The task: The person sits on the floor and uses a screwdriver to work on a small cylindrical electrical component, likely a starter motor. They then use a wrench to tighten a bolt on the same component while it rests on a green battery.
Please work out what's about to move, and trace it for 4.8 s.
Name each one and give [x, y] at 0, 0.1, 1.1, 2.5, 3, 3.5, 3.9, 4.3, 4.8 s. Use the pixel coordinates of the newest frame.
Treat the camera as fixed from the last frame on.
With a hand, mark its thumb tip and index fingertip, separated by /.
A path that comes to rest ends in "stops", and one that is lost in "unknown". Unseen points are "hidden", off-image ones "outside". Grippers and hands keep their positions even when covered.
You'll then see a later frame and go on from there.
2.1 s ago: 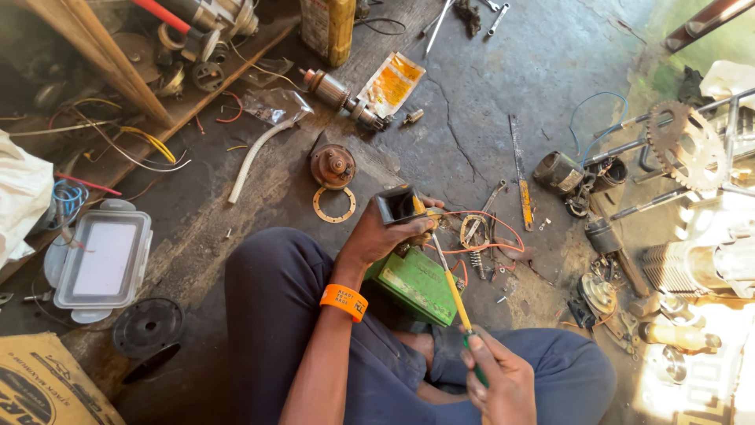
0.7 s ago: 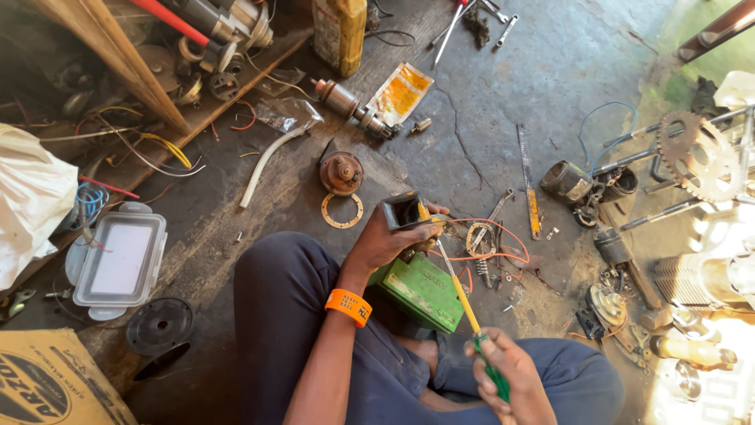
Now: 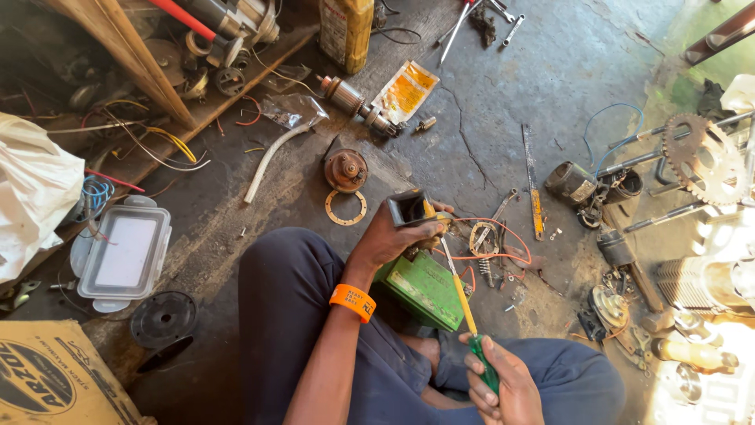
screwdriver with green handle and yellow shaft: [466, 309] [466, 311] [472, 322] [500, 315] [485, 318] [468, 318] [483, 324] [497, 318] [488, 303]
black vehicle horn with round metal body: [418, 217] [417, 218] [419, 230] [452, 222] [436, 224] [416, 226] [430, 234] [452, 226] [447, 211]
left hand: [439, 228]/[443, 215] [438, 228]/[442, 215] [440, 242]/[443, 228] [476, 234]/[480, 221] [460, 237]/[465, 222] [440, 238]/[447, 221] [455, 246]/[459, 230] [477, 238]/[481, 221] [469, 226]/[472, 207]
right hand: [491, 341]/[464, 340] [492, 342]/[466, 341] [483, 368]/[483, 358] [510, 357]/[519, 340] [507, 359]/[490, 348] [482, 360]/[480, 346] [497, 368]/[496, 351] [507, 358]/[512, 340] [492, 345]/[504, 329]

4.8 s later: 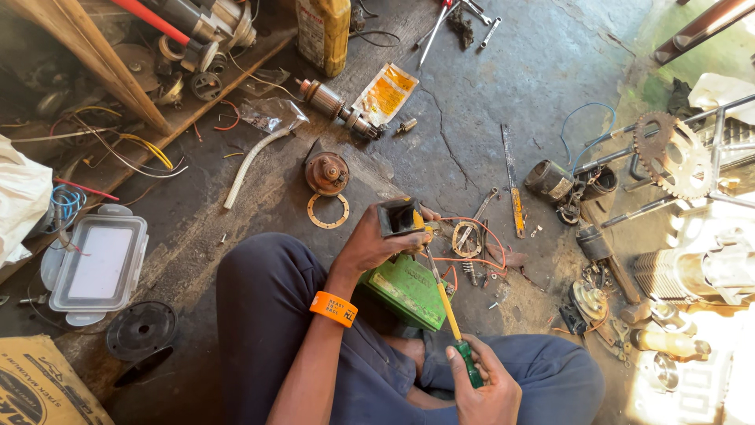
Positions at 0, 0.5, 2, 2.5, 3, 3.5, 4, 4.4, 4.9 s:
screwdriver with green handle and yellow shaft: [449, 312] [442, 314] [425, 321] [438, 319] [436, 317] [436, 319] [428, 320] [425, 312] [409, 301]
black vehicle horn with round metal body: [406, 224] [394, 224] [375, 233] [386, 230] [388, 232] [391, 236] [376, 233] [366, 222] [335, 202]
left hand: [427, 239]/[430, 220] [416, 236]/[419, 218] [395, 242]/[398, 231] [406, 241]/[409, 228] [408, 243]/[412, 229] [410, 250]/[413, 232] [400, 245]/[400, 228] [393, 232]/[392, 211] [363, 207]/[366, 187]
right hand: [452, 352]/[464, 337] [445, 355]/[460, 335] [431, 357]/[444, 343] [443, 355]/[454, 342] [441, 351]/[451, 339] [441, 354]/[450, 341] [432, 358]/[444, 344] [429, 351]/[440, 334] [417, 350]/[430, 321]

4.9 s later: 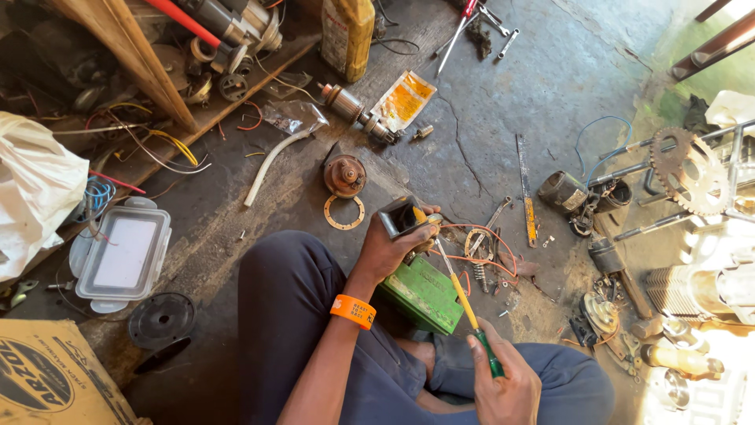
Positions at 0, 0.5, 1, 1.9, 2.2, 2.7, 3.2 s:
screwdriver with green handle and yellow shaft: [465, 305] [456, 310] [458, 304] [493, 360] [498, 359] [491, 363] [475, 363]
black vehicle horn with round metal body: [408, 224] [400, 226] [399, 217] [421, 217] [436, 212] [427, 216] [449, 256]
left hand: [432, 229]/[433, 213] [422, 232]/[427, 217] [420, 225]/[427, 209] [445, 228]/[445, 213] [461, 228]/[462, 212] [456, 233]/[460, 213] [469, 265]/[468, 252]
right hand: [472, 343]/[482, 320] [474, 349]/[461, 336] [477, 347]/[481, 333] [513, 399]/[495, 390] [521, 402]/[502, 393] [513, 407]/[494, 399] [491, 396]/[476, 391]

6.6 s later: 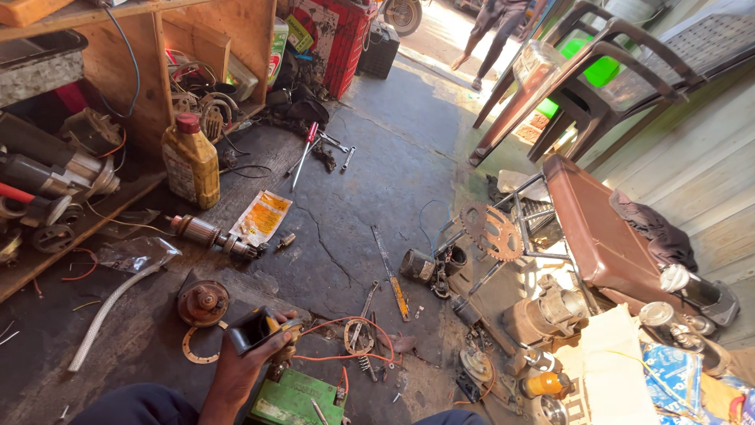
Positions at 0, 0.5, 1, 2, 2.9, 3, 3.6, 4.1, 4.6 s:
screwdriver with green handle and yellow shaft: hidden hidden outside [331, 412] [329, 413] [326, 414] [356, 422] outside outside
black vehicle horn with round metal body: [264, 334] [226, 342] [215, 365] [244, 379] [250, 374] [251, 374] [260, 378] [241, 357] [241, 368]
left hand: [283, 335]/[282, 322] [247, 340]/[247, 326] [211, 359]/[218, 342] [249, 354]/[255, 352] [267, 360]/[260, 365] [265, 361]/[258, 366] [275, 366]/[273, 369] [259, 344]/[260, 335] [262, 356]/[257, 348]

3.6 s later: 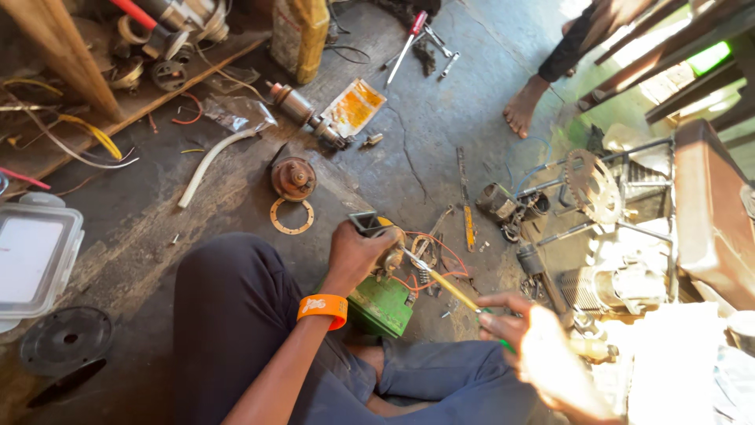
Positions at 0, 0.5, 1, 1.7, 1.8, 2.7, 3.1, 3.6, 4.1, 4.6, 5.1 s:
screwdriver with green handle and yellow shaft: [460, 296] [435, 339] [440, 344] [435, 342] [434, 341] [433, 341] [437, 336] [448, 282] stops
black vehicle horn with round metal body: [380, 240] [372, 217] [370, 226] [368, 228] [368, 227] [364, 225] [360, 222] [363, 231] [368, 235] [372, 235] [377, 237]
left hand: [395, 234]/[390, 236] [390, 211]/[390, 203] [388, 221]/[384, 214] [389, 225]/[385, 214] [389, 227]/[386, 214] [384, 225]/[382, 215] [375, 214]/[373, 206] [373, 214]/[371, 213] [379, 218]/[379, 220] [386, 224]/[381, 227] [394, 229]/[386, 230]
right hand: [483, 316]/[479, 309] [456, 370]/[443, 355] [461, 374]/[444, 359] [459, 366]/[438, 353] [459, 366]/[438, 353] [457, 367]/[434, 352] [446, 364]/[438, 347] [469, 317]/[472, 292] [469, 316]/[472, 290] [484, 318]/[472, 294] [490, 328]/[465, 285]

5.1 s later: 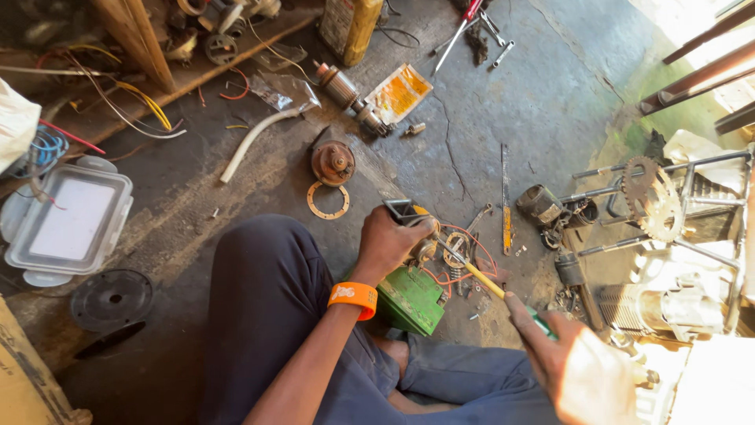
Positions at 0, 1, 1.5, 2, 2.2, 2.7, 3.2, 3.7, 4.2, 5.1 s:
screwdriver with green handle and yellow shaft: [490, 284] [498, 318] [437, 331] [456, 338] stops
black vehicle horn with round metal body: [414, 230] [429, 234] [405, 204] [412, 215] [412, 214] [414, 218] stops
left hand: [433, 224]/[424, 224] [448, 236]/[437, 232] [422, 198]/[422, 190] [429, 211]/[426, 204] [430, 212]/[427, 205] [434, 217]/[432, 208] [438, 219]/[436, 211] stops
right hand: [530, 344]/[507, 293] [518, 348]/[512, 332] [439, 366]/[438, 345] [456, 370]/[450, 350] stops

